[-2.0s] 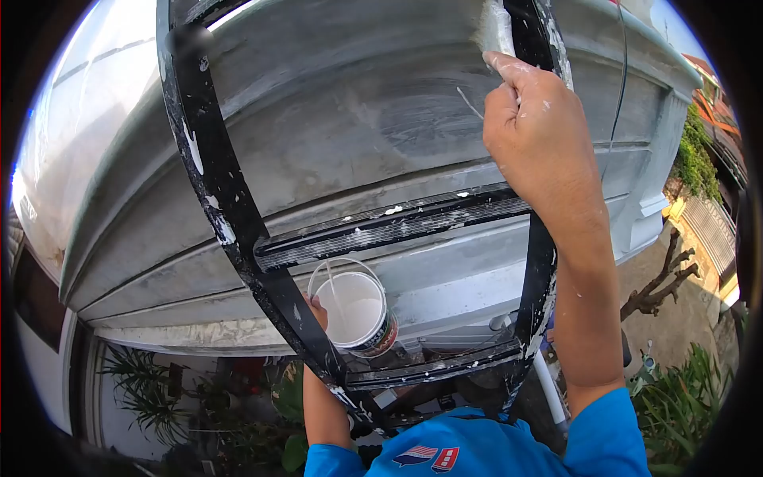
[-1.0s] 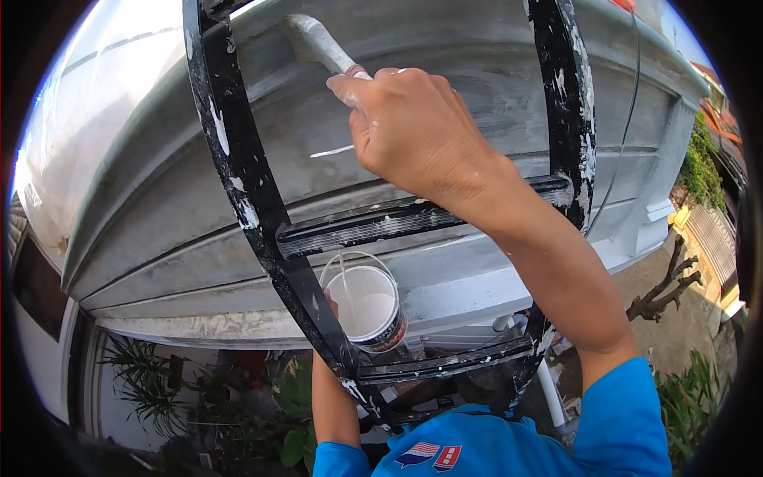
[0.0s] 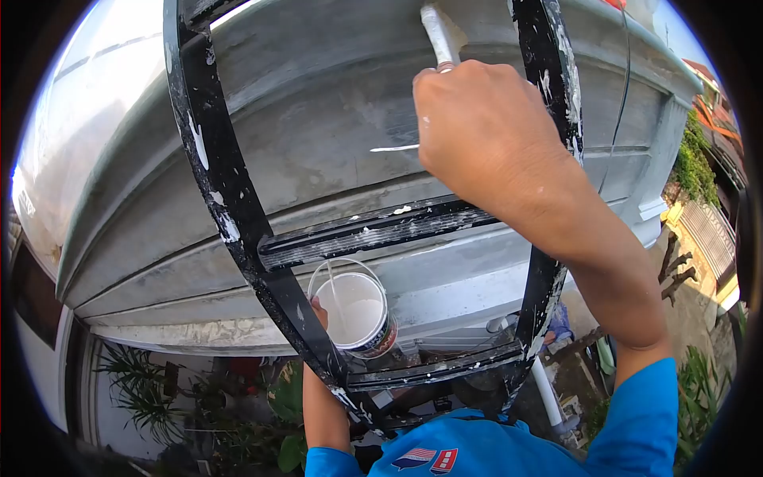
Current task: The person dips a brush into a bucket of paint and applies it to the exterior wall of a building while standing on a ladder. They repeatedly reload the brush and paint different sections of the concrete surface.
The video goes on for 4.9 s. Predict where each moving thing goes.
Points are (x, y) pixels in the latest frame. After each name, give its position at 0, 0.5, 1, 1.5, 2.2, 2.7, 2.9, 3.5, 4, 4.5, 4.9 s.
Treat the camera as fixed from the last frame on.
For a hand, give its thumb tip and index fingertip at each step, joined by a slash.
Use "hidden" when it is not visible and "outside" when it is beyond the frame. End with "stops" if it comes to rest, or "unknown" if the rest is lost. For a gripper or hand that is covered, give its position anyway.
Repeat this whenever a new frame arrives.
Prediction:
wide white paintbrush: (445, 42) (431, 55) (302, 79) (474, 66) (474, 91) (669, 210) (608, 210) (519, 101) (506, 93) (510, 99) (581, 97)
right hand: (443, 116)/(447, 119) (487, 111)/(465, 93) (313, 161)/(316, 162) (472, 135)/(475, 134) (504, 158)/(490, 135) (657, 276)/(660, 253) (623, 259)/(614, 246) (531, 142)/(527, 135) (510, 133)/(497, 122) (520, 128)/(504, 127) (575, 128)/(573, 117)

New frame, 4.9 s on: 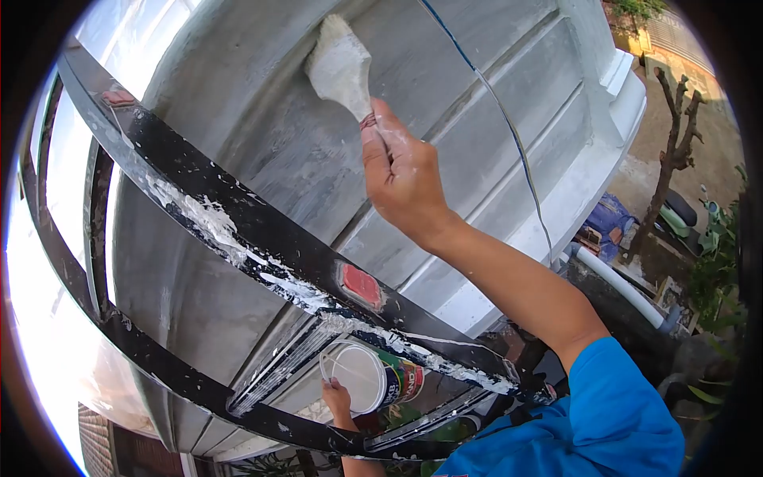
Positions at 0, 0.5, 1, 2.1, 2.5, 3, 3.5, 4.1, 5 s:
wide white paintbrush: (347, 81) (350, 87) (266, 181) (379, 64) (316, 137) (281, 207) (390, 17) (347, 54) (253, 247)
right hand: (368, 133)/(367, 111) (389, 129)/(370, 117) (309, 209)/(299, 191) (416, 101)/(410, 85) (364, 157)/(350, 161) (326, 238)/(316, 217) (415, 91)/(423, 48) (365, 129)/(377, 84) (296, 263)/(284, 244)

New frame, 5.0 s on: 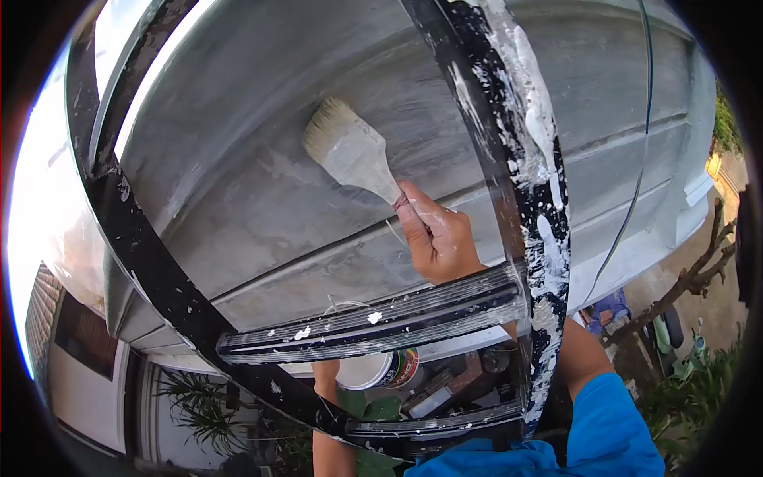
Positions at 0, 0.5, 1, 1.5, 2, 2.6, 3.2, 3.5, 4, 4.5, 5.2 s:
wide white paintbrush: (361, 161) (519, 107) (410, 275) (346, 359) (365, 354) (368, 346) (357, 345) (369, 337) (372, 336) (363, 335) (355, 332)
white paint bucket with printed label: (377, 367) (374, 371) (374, 353) stops
left hand: (332, 342)/(330, 331) (334, 343)/(330, 331) (327, 344)/(323, 339) (327, 341)/(325, 345) (325, 345)/(324, 345) (336, 342)/(336, 345) (333, 342)/(333, 346) stops
right hand: (410, 207)/(404, 177) (522, 168)/(512, 156) (402, 298)/(400, 286) (356, 350)/(354, 351) (371, 345)/(369, 346) (381, 343)/(376, 342) (371, 341)/(371, 338) (386, 331)/(397, 322) (391, 326)/(391, 327) (387, 338)/(382, 331) (375, 331)/(376, 325)

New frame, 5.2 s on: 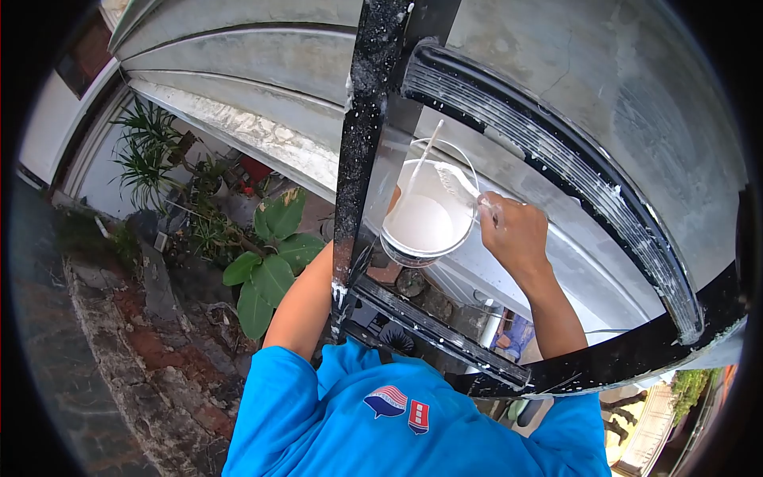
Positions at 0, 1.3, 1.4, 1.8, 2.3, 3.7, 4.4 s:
wide white paintbrush: (459, 187) (586, 156) (614, 111) (718, 185) (599, 30) (635, 212) hidden
white paint bucket with printed label: (427, 213) (422, 225) (423, 225) (422, 225) (424, 222) (420, 232) (416, 242)
left hand: (396, 170)/(387, 174) (394, 172)/(383, 177) (396, 171)/(385, 177) (397, 171)/(385, 179) (396, 171)/(384, 176) (386, 177)/(386, 176) (400, 178)/(408, 164)
right hand: (486, 208)/(487, 202) (586, 228)/(589, 198) (626, 191)/(615, 159) (700, 234)/(694, 213) (596, 110)/(617, 79) (629, 259)/(634, 236) (670, 330)/(679, 316)

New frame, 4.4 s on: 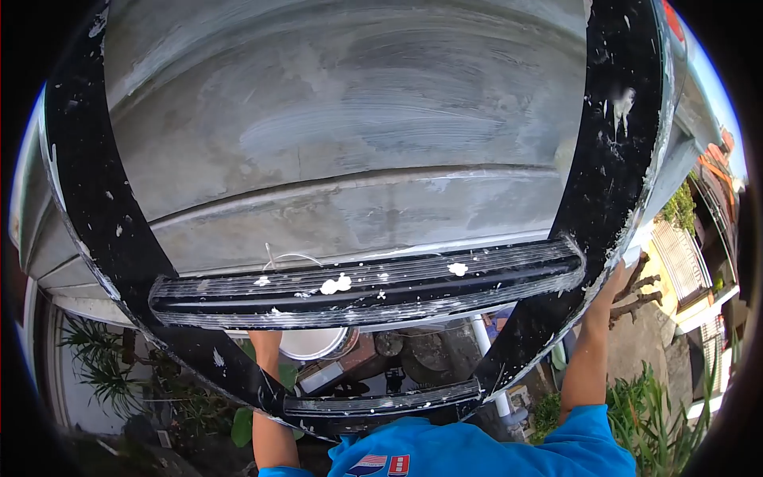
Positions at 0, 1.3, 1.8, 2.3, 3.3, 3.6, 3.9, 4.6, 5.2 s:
wide white paintbrush: hidden (509, 187) (522, 180) (611, 187) (555, 152) (530, 140) (637, 170) (599, 145) (629, 160)
white paint bucket with printed label: (317, 343) (313, 320) (312, 318) (312, 319) (313, 319) (311, 318) (313, 322) (316, 325) (319, 332)
left hand: (272, 306)/(270, 290) (266, 298)/(263, 307) stops
right hand: (583, 243)/(583, 222) (537, 253)/(538, 222) (525, 239)/(536, 203) (607, 224)/(606, 214) (522, 217)/(536, 176) (548, 180)/(540, 163) (629, 213)/(637, 203) (610, 187)/(606, 175) (605, 192)/(606, 180)

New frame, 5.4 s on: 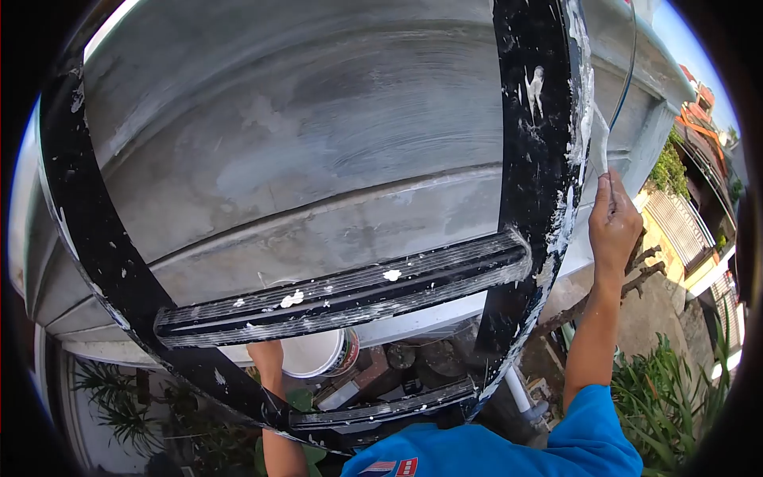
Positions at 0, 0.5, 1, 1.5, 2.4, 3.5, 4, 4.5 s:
wide white paintbrush: (601, 141) (320, 187) (435, 207) (434, 180) (286, 179) (445, 96) (257, 155) hidden
right hand: (605, 181)/(608, 171) (378, 208)/(374, 189) (470, 241)/(464, 219) (476, 205)/(474, 184) (344, 194)/(337, 178) (507, 138)/(498, 126) (318, 169)/(321, 154) (597, 153)/(582, 148)

